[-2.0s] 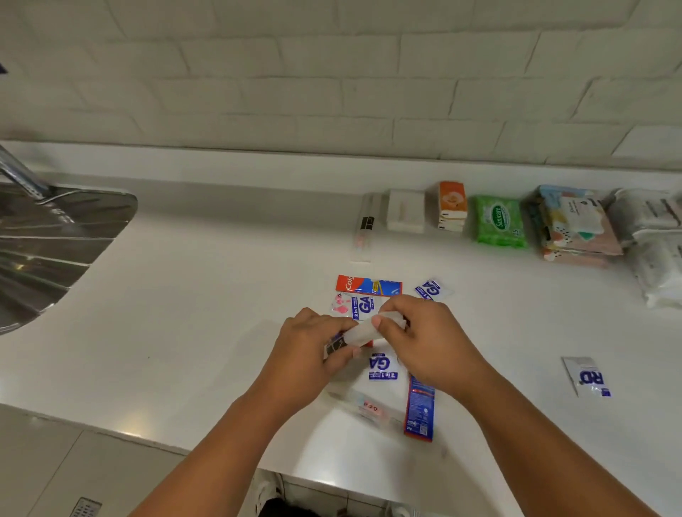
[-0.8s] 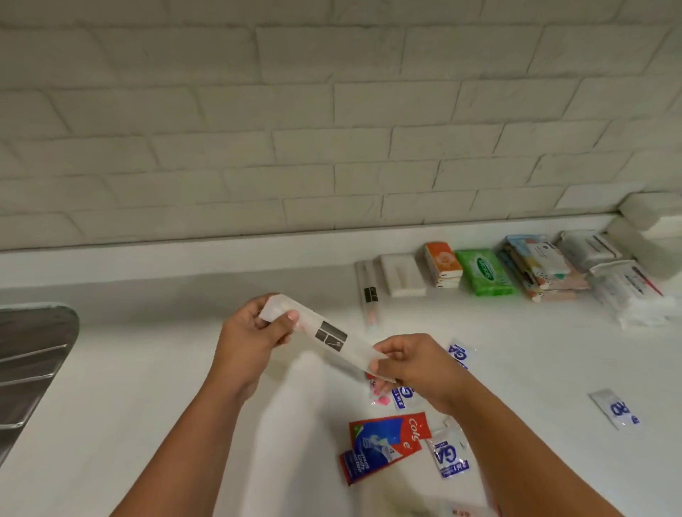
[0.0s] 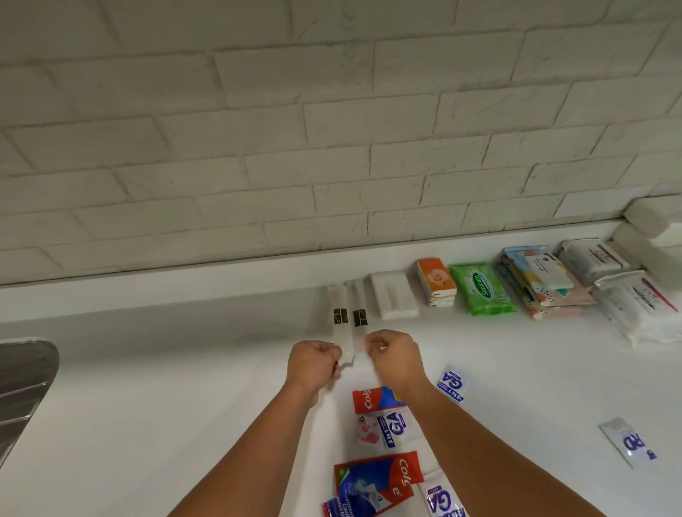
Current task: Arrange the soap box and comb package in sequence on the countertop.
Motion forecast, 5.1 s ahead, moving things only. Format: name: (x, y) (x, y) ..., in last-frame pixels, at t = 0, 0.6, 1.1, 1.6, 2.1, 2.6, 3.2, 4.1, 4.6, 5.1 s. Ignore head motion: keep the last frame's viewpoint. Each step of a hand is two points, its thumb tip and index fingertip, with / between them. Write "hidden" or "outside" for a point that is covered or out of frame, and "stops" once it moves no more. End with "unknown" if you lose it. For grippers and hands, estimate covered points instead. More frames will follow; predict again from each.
translucent toiletry sleeve with black label: outside outside outside outside outside (410, 513) (362, 404) (320, 322) (328, 319) (329, 320)
left hand: (336, 352)/(339, 358) (342, 344)/(341, 344) (347, 349)/(345, 346) (412, 487)/(416, 474) outside (377, 498)/(383, 494) (307, 386)/(306, 377) (325, 343)/(315, 360) (332, 343)/(326, 344) (329, 341)/(325, 338)
right hand: (374, 348)/(365, 344) (369, 350)/(364, 335) (379, 369)/(375, 350) (436, 494)/(420, 470) outside outside (414, 410)/(410, 410) (348, 360)/(341, 335) stops

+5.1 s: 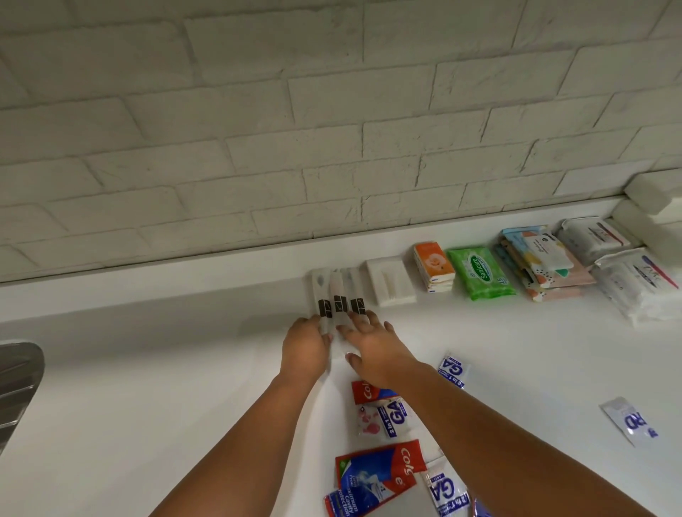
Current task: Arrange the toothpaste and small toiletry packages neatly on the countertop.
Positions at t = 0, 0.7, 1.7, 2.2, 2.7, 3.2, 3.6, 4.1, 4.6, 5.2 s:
red and blue Colgate toothpaste sachet: (379, 464) (381, 463) (367, 424) (298, 314) (291, 299) stops
Colgate toothpaste sachet with yellow mark: (376, 391) (376, 391) (376, 391) (376, 391) (376, 391) (376, 391) (379, 389) (383, 400) (340, 363) (270, 301)
left hand: (326, 332)/(322, 328) (373, 449)/(367, 421) (347, 438)/(345, 424) (291, 337)/(293, 333) (281, 310)/(277, 306) (288, 319)/(288, 314) (363, 391)/(356, 369) (374, 407)/(365, 386) (326, 355)/(327, 350) (257, 318)/(261, 320)
right hand: (349, 353)/(339, 321) (394, 458)/(387, 435) (383, 418)/(380, 411) (305, 336)/(302, 321) (288, 314)/(285, 308) (301, 322)/(294, 314) (400, 381)/(390, 367) (403, 409)/(393, 386) (349, 373)/(349, 377) (286, 322)/(290, 312)

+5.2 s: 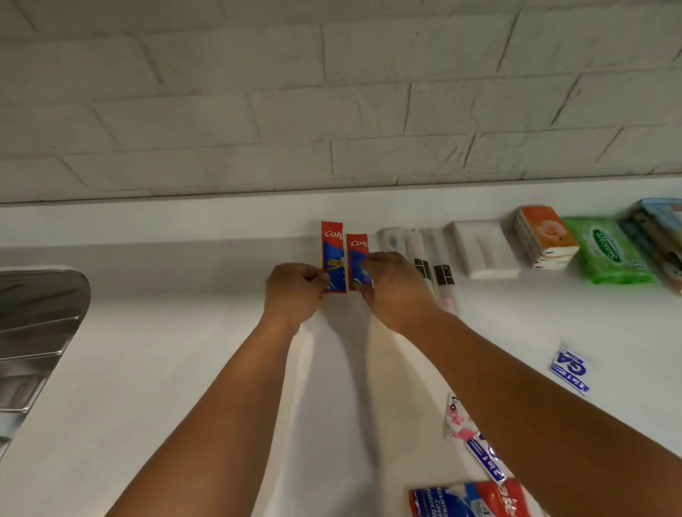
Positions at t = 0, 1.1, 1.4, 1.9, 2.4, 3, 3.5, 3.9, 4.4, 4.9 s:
Colgate toothpaste sachet with white lettering: (468, 501) (468, 501) (468, 501) (458, 500) (471, 467) (396, 335) (358, 260) stops
left hand: (325, 273)/(328, 276) (348, 283)/(342, 275) (414, 376)/(403, 358) outside/(438, 465) (434, 480)/(437, 464) (386, 367)/(380, 364) (358, 270)/(351, 272) (361, 269)/(342, 268) (334, 267)/(332, 264) (332, 271)/(339, 258)
right hand: (359, 282)/(363, 271) (387, 301)/(379, 285) (443, 392)/(427, 369) (489, 513)/(475, 480) (499, 477)/(490, 479) (407, 308)/(412, 287) (369, 288)/(371, 266) (362, 283)/(358, 271) (360, 289)/(354, 270) (365, 278)/(361, 262)

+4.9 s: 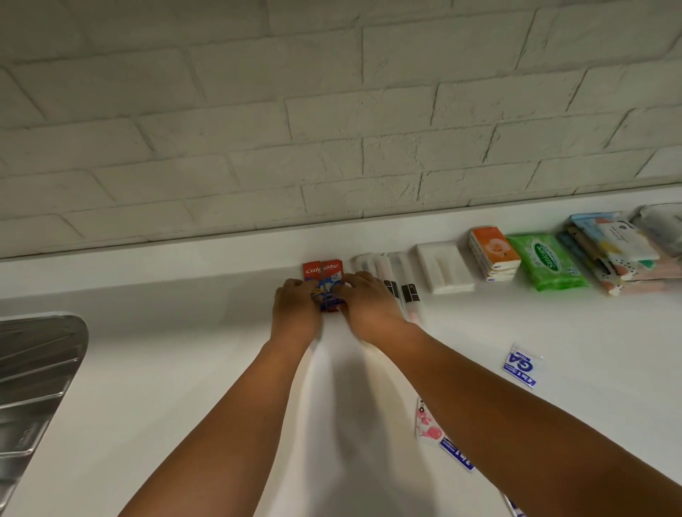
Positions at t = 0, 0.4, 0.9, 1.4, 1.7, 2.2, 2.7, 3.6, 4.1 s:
Colgate toothpaste sachet with white lettering: (565, 451) (565, 451) (561, 486) (564, 481) (605, 455) (524, 394) (332, 310) (316, 287) (314, 283)
left hand: (312, 298)/(317, 285) (387, 338)/(389, 321) (558, 481)/(543, 446) (593, 499)/(560, 460) (612, 490)/(615, 488) (523, 433)/(527, 413) (329, 338)/(334, 335) (309, 291)/(304, 292) (312, 288)/(308, 282)
right hand: (341, 301)/(337, 288) (422, 330)/(413, 311) (583, 469)/(573, 437) (603, 501)/(580, 477) (623, 470)/(606, 497) (542, 397)/(527, 407) (365, 307)/(357, 302) (335, 307)/(329, 285) (332, 297)/(331, 278)

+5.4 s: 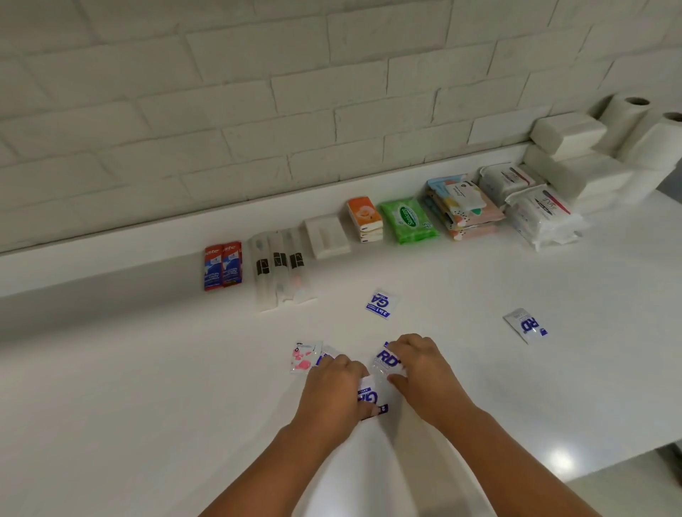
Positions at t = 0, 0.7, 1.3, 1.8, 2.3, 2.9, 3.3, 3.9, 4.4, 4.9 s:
white sachet with blue GA lettering: (370, 398) (303, 363) (183, 309) (176, 265) (193, 262) stops
white sachet with blue RD lettering: (389, 358) (356, 342) (245, 296) (211, 276) (214, 272) (173, 255) (166, 267) stops
left hand: (380, 406)/(366, 375) (307, 370)/(304, 365) (180, 314)/(181, 303) (180, 269)/(174, 268) (191, 257)/(180, 262) (162, 255)/(166, 258) (156, 260)/(153, 266) (145, 262)/(151, 269) (232, 286)/(235, 285) (325, 358)/(319, 347)
right hand: (390, 375)/(386, 346) (357, 341)/(361, 351) (249, 296)/(245, 299) (213, 276)/(207, 276) (217, 272)/(210, 272) (178, 253)/(174, 254) (186, 268)/(185, 260) (174, 263)/(175, 258) (268, 287)/(264, 281) (337, 352)/(342, 334)

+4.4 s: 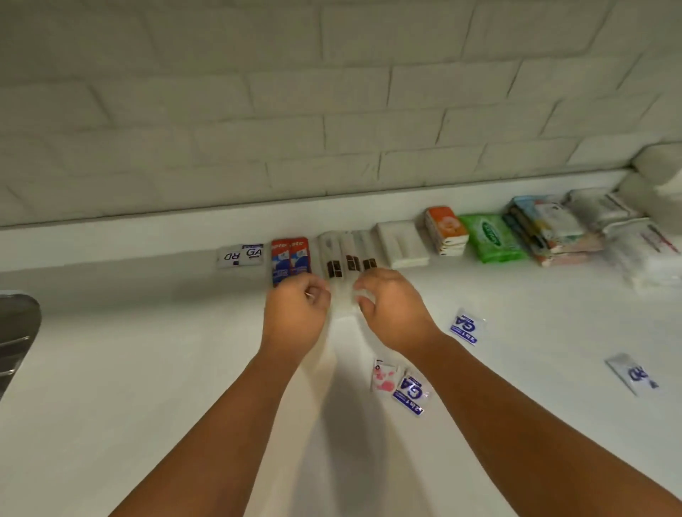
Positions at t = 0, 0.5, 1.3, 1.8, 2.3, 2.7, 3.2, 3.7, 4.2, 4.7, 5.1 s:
white sachet with blue GA lettering: (411, 391) (415, 393) (398, 360) (276, 284) (248, 248) stops
pink and white sachet: (386, 376) (386, 376) (386, 376) (386, 376) (386, 376) (386, 376) (386, 376) (386, 376) (393, 375) (340, 355) (255, 296)
left hand: (325, 290)/(327, 289) (420, 384)/(410, 369) (394, 363)/(394, 364) (261, 289)/(264, 289) (238, 250)/(239, 252) (242, 250)/(239, 251) (248, 250)/(254, 254) (379, 365)/(367, 351) (397, 390)/(385, 379) (338, 357)/(342, 345) (257, 300)/(257, 297)
right hand: (362, 296)/(355, 287) (430, 378)/(431, 357) (412, 350)/(414, 348) (287, 275)/(285, 272) (261, 255)/(265, 246) (258, 255)/(261, 248) (282, 263)/(276, 252) (391, 355)/(389, 336) (395, 384)/(397, 358) (352, 368)/(371, 385) (269, 308)/(264, 314)

